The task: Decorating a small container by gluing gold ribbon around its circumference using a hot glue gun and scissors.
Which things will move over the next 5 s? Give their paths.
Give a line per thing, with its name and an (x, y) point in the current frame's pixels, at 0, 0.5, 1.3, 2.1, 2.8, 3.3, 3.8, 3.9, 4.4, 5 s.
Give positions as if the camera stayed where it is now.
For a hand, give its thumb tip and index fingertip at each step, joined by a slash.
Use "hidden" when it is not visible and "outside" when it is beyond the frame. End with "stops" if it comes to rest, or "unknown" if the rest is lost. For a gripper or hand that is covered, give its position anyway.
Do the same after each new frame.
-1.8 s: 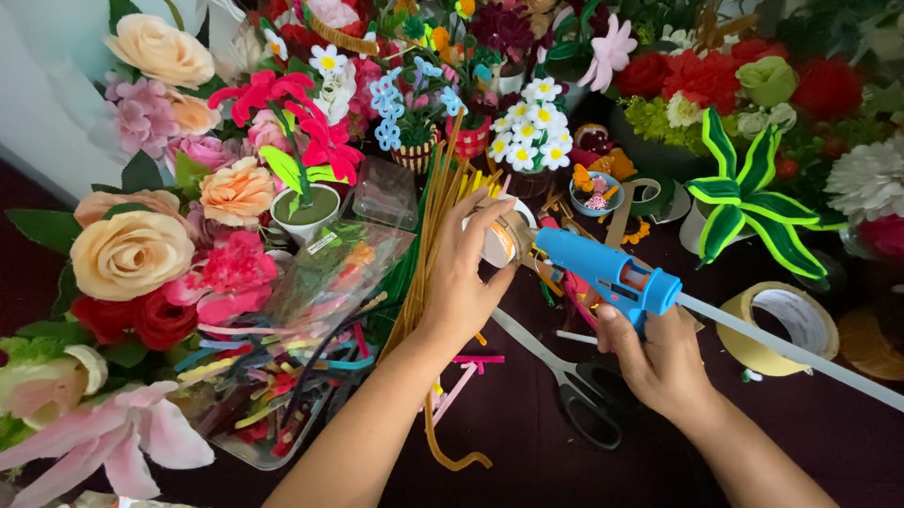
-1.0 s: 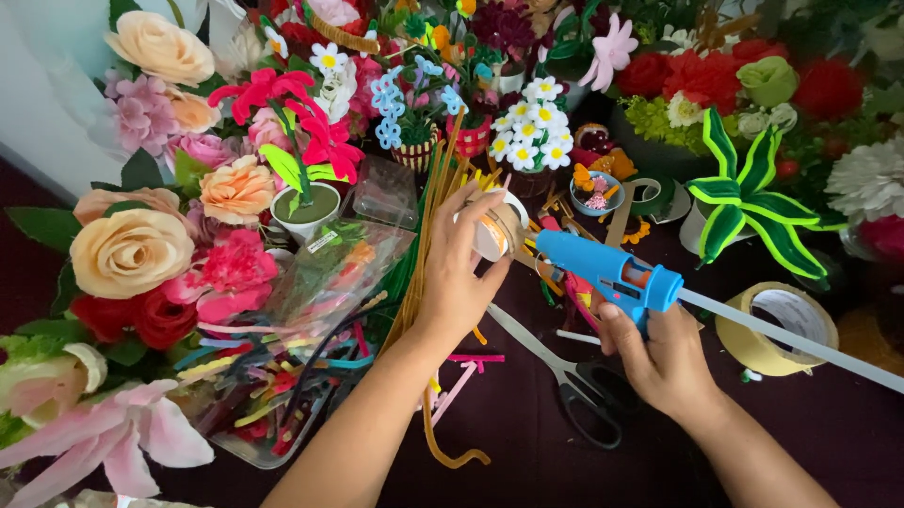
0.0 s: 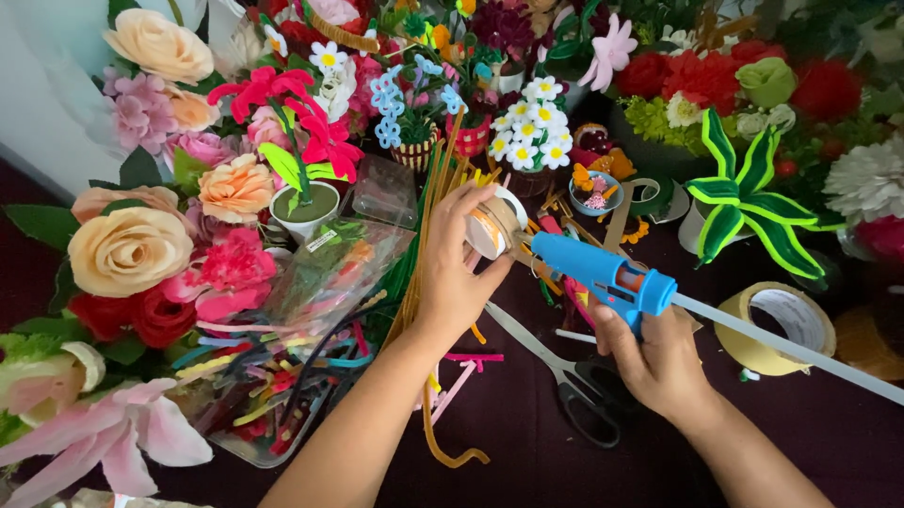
blue hot glue gun: (605, 277) (602, 278) (598, 279) (796, 328) (762, 300) (792, 329) stops
gold ribbon strip: hidden hidden hidden (655, 294) (655, 294) (655, 294) (655, 294) (637, 297) (618, 278) (580, 242)
left hand: (516, 254)/(494, 190) (514, 251)/(485, 187) (520, 251)/(479, 184) (529, 254)/(498, 193) (532, 255)/(500, 193) (528, 252)/(498, 192) (534, 258)/(501, 191) (533, 258)/(500, 192) (536, 260)/(504, 195) (540, 265)/(509, 198)
right hand: (606, 313)/(606, 303) (604, 316)/(602, 306) (604, 314)/(606, 299) (801, 344)/(785, 403) (764, 327)/(763, 321) (659, 291)/(652, 275) (655, 283)/(652, 271) (652, 281)/(643, 270) (614, 261)/(622, 260) (600, 235)/(593, 215)

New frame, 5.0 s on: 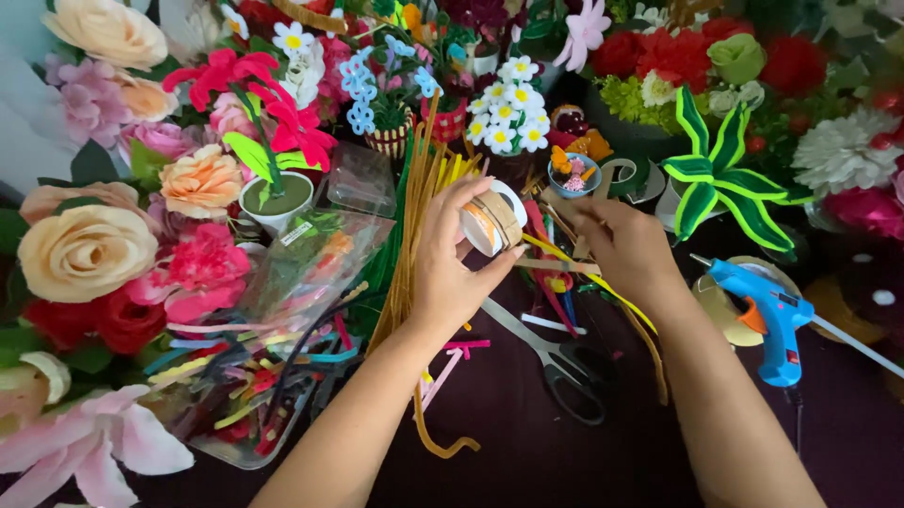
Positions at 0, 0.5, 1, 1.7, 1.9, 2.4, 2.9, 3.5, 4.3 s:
gold ribbon strip: (562, 224) (529, 217) (510, 220) (500, 206) (498, 202) (505, 210) (505, 213) stops
left hand: (522, 250)/(489, 182) (522, 246)/(496, 191) (519, 242)/(493, 192) (512, 246)/(500, 204) (510, 244)/(516, 219) (513, 236)/(496, 199) (523, 240)/(488, 193) (526, 245)/(491, 194) (517, 240)/(486, 204)
right hand: (580, 217)/(573, 197) (539, 249)/(536, 227) (529, 251)/(526, 229) (525, 251)/(519, 230) (523, 251)/(521, 232) (525, 252)/(518, 230) (540, 243)/(528, 221) (536, 246)/(520, 224) (527, 257)/(507, 239)

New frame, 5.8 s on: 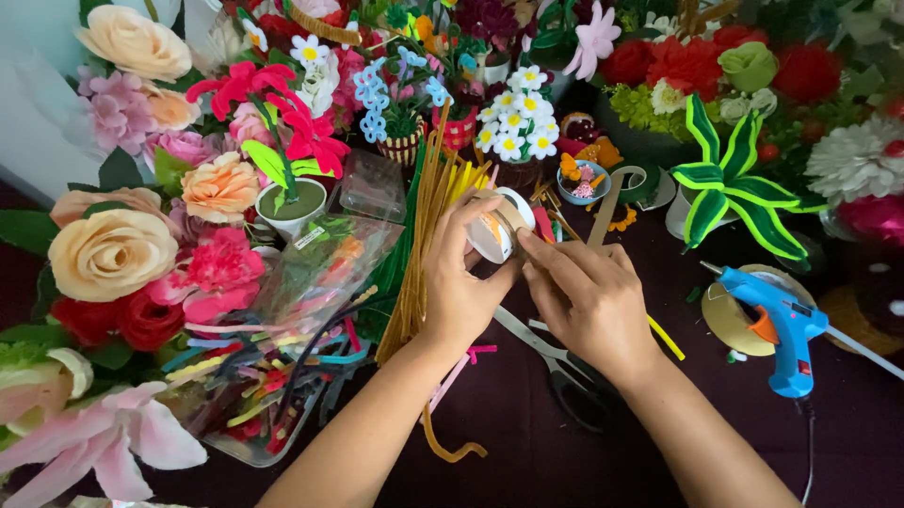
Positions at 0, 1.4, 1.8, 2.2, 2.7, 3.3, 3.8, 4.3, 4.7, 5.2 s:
small white container wrapped in ribbon: (500, 226) (525, 254) (533, 256) (528, 251) (521, 246) stops
blue hot glue gun: (780, 312) (780, 312) (780, 312) (780, 312) (792, 299) (646, 270) stops
gold ribbon strip: (513, 219) (563, 229) (557, 225) (552, 223) (547, 214) (568, 230) (577, 239) stops
left hand: (527, 252)/(499, 198) (558, 282)/(526, 210) (560, 289)/(535, 220) (551, 281)/(527, 214) (547, 273)/(521, 209) (554, 279)/(527, 209) (556, 281)/(532, 215) (554, 284)/(531, 217) (551, 279)/(526, 213) (549, 278)/(526, 212)

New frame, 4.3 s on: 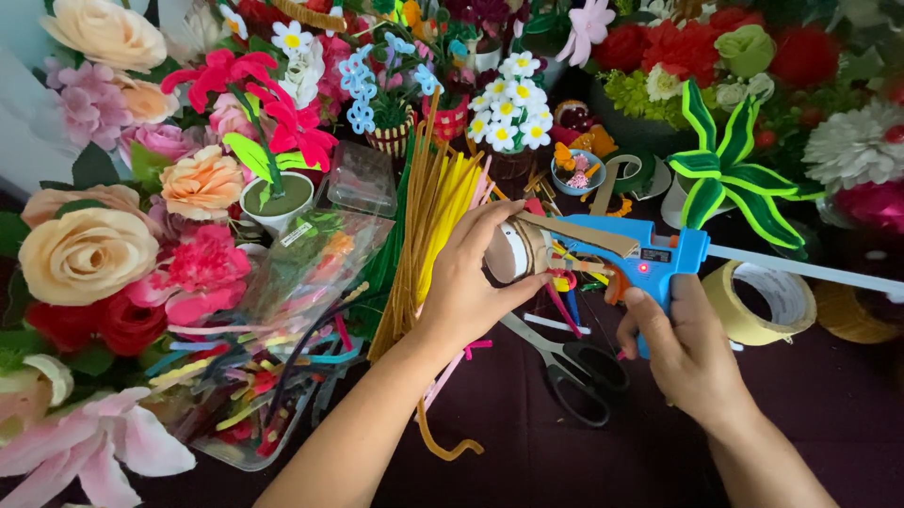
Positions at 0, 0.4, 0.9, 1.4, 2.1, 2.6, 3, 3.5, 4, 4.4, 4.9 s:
small white container wrapped in ribbon: (517, 250) (513, 247) (512, 245) (508, 242) (509, 241) (505, 236) (502, 233) (500, 230) (500, 225) (506, 229) (510, 232)
blue hot glue gun: (640, 255) (642, 258) (640, 258) (640, 262) (640, 263) (643, 265) (636, 269) (636, 272) (694, 283) (824, 310) (780, 292)
gold ribbon strip: (572, 231) (567, 227) (568, 229) (563, 225) (554, 214) (544, 199) (539, 193) (531, 185) (521, 175) (525, 178) (534, 188)
left hand: (547, 277)/(523, 208) (544, 272)/(518, 205) (543, 271)/(518, 203) (540, 267)/(513, 198) (543, 273)/(511, 197) (529, 267)/(501, 190) (525, 263)/(495, 190) (525, 263)/(491, 188) (528, 260)/(488, 184) (533, 261)/(496, 187) (539, 267)/(502, 194)
right hand: (635, 295)/(639, 302) (637, 298)/(639, 305) (636, 298)/(635, 291) (637, 300)/(631, 279) (638, 301)/(636, 269) (641, 303)/(633, 285) (636, 309)/(629, 290) (634, 311)/(631, 288) (693, 320)/(669, 311) (829, 336)/(801, 376) (780, 305)/(804, 350)

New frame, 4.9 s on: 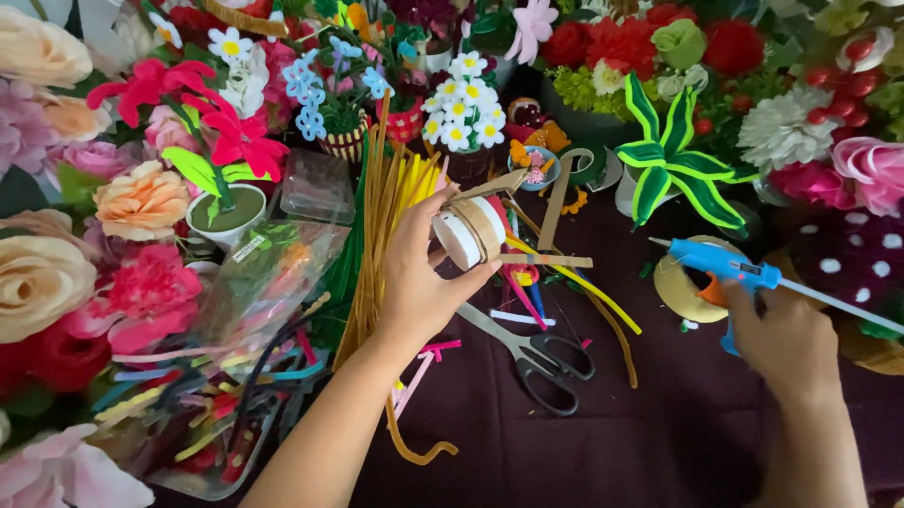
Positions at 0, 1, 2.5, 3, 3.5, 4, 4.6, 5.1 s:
small white container wrapped in ribbon: (469, 231) (462, 229) (461, 231) (461, 230) (477, 244) (490, 263) (483, 250) (483, 237)
gold ribbon strip: (489, 186) (489, 214) (478, 224) (477, 223) (492, 227) (509, 244) (493, 219) (477, 207)
left hand: (500, 264)/(458, 194) (473, 256)/(457, 190) (488, 259)/(445, 183) (494, 252)/(452, 189) (499, 276)/(476, 198) (513, 289)/(506, 221) (510, 274)/(485, 210) (499, 257)/(476, 203)
right hand: (728, 282)/(752, 323) (524, 253)/(515, 227) (493, 255)/(491, 250) (492, 260)/(488, 250) (512, 246)/(495, 230) (528, 242)/(517, 238) (752, 296)/(755, 341) (742, 301)/(721, 313)

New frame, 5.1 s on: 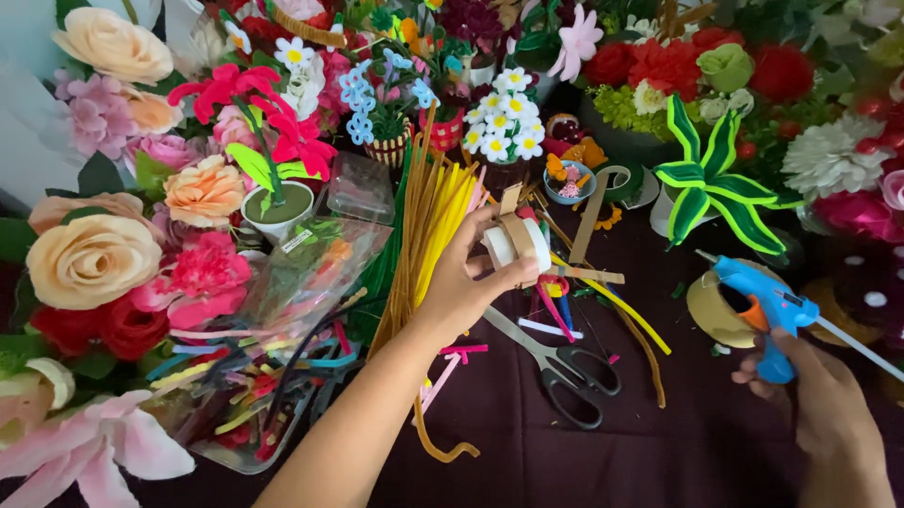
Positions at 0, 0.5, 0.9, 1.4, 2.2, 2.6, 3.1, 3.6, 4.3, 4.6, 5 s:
small white container wrapped in ribbon: (517, 246) (509, 246) (506, 249) (507, 252) (504, 250) (506, 252) (501, 247) (499, 247) (500, 243) stops
blue hot glue gun: (768, 299) (730, 293) (611, 260) (605, 257) (614, 265) (614, 260) (618, 269) (616, 270) (615, 278) (617, 278) (738, 298)
gold ribbon strip: (513, 216) (521, 220) (521, 222) (530, 224) (526, 223) (528, 224) (522, 218) (520, 216) (516, 212) (515, 212) (512, 203)
right hand: (778, 330)/(755, 340) (711, 347)/(701, 335) (615, 309)/(616, 304) (610, 300)/(607, 282) (620, 310)/(623, 273) (615, 305)/(615, 304) (620, 314)/(623, 277) (619, 316)/(624, 278) (619, 326)/(623, 283) (619, 328)/(624, 284) (741, 349)/(709, 341)

